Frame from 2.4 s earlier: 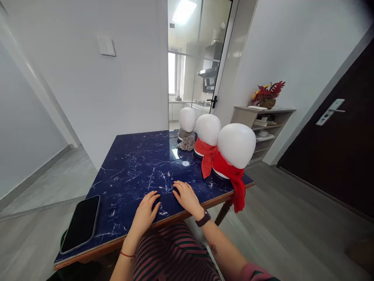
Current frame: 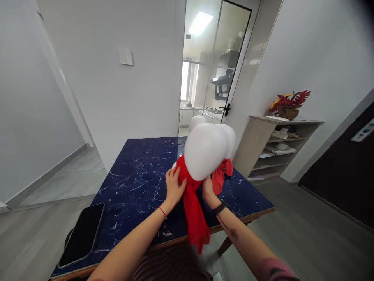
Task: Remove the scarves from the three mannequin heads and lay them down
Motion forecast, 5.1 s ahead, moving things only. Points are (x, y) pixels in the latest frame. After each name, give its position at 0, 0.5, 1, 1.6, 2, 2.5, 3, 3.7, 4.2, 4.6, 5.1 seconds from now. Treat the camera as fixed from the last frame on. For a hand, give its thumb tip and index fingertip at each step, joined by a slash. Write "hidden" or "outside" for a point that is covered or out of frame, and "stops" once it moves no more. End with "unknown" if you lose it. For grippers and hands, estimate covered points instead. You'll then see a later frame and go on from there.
white mannequin head: (205, 150) (162, 146) stops
bright red scarf: (190, 186) (163, 178) (164, 177) (165, 180) (165, 179) (165, 177) (163, 177) (163, 178) (164, 174) (160, 168) (160, 169)
left hand: (185, 178)/(182, 167) (156, 170)/(154, 163) (151, 175)/(153, 171) (163, 175)/(163, 174) (157, 178)/(158, 176) (161, 176)/(163, 173) (152, 179)/(155, 178) (144, 173)/(148, 174) (158, 176)/(156, 179) (145, 175)/(140, 169) (154, 178)/(154, 172)
right hand: (206, 171)/(203, 165) (172, 158)/(170, 156) unknown

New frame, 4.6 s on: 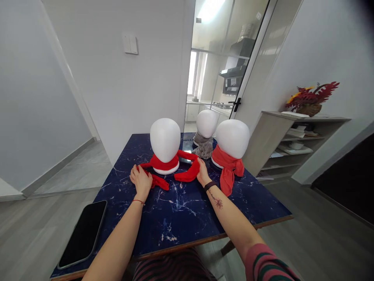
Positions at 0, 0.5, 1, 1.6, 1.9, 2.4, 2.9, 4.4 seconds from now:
bright red scarf: (165, 165) (165, 167) (165, 166) (165, 165) (165, 165) (165, 156) (164, 139) (183, 143)
left hand: (149, 172)/(144, 166) (159, 176)/(158, 169) (158, 174)/(158, 169) (162, 174)/(155, 166) (166, 173)/(153, 165) (166, 171)/(155, 165) (165, 172)/(156, 165) (160, 171)/(158, 171)
right hand: (199, 157)/(195, 159) (184, 173)/(182, 168) (187, 170)/(184, 169) (191, 163)/(190, 161) (182, 172)/(185, 166) unknown

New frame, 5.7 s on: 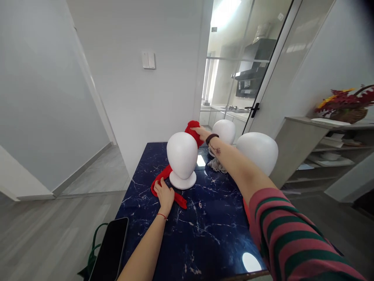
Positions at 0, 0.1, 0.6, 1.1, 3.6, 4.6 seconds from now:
white mannequin head: (182, 155) (182, 155) (182, 155) (182, 155) hidden (154, 135)
bright red scarf: (165, 173) (184, 127) (154, 156) (217, 235) (170, 151) (170, 151)
coral scarf: (246, 209) (246, 209) (246, 209) (246, 209) (246, 209) (252, 184)
left hand: (167, 188)/(162, 178) (162, 189)/(159, 179) (146, 177)/(148, 175) (196, 212)/(196, 208) unknown
right hand: (187, 121)/(187, 122) (183, 118)/(184, 117) (165, 141)/(157, 131) (215, 215)/(212, 204) (217, 203)/(214, 203) (258, 181)/(260, 179)

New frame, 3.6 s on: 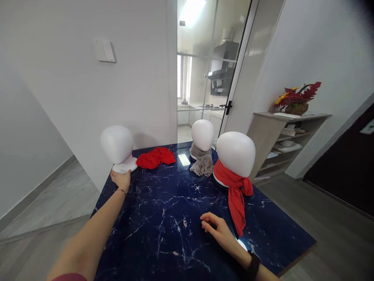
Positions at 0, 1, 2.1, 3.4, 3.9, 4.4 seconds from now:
white mannequin head: (236, 154) (242, 157) (170, 169) stops
coral scarf: (235, 186) (233, 188) (174, 212) (171, 204) (173, 205) (172, 201)
right hand: (203, 221)/(201, 220) (241, 184)/(242, 180) (185, 199)/(186, 196) (199, 181)/(199, 182) (179, 219)/(181, 215) (217, 177)/(215, 178)

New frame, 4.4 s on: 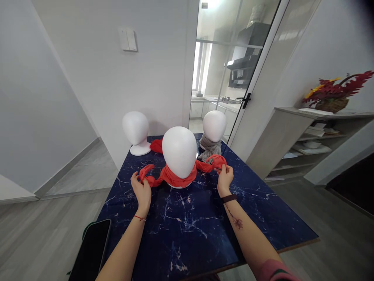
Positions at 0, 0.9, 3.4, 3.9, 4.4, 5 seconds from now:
white mannequin head: (179, 152) (179, 152) (180, 154) (155, 150) (129, 146) hidden
coral scarf: (179, 180) (173, 181) hidden (190, 153) (170, 162) (169, 161)
left hand: (144, 179)/(140, 171) (167, 187)/(168, 178) (174, 180)/(175, 164) unknown

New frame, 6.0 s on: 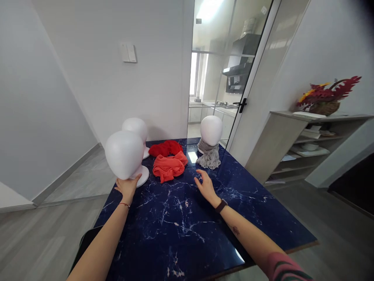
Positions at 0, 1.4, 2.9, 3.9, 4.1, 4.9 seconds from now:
white mannequin head: (212, 130) (197, 159) (202, 163) stops
gray scarf: (209, 157) (197, 199) (204, 206) (206, 214) (206, 212) (186, 206)
left hand: (140, 175)/(121, 173) (183, 198)/(186, 191) (199, 217)/(202, 218) (205, 219)/(203, 207) (208, 225)/(211, 219) (169, 190)/(169, 185)
right hand: (197, 177)/(196, 170) (198, 198)/(199, 192) (210, 187)/(209, 190) (212, 186)/(211, 189) (212, 186)/(211, 189) (213, 187)/(217, 182)

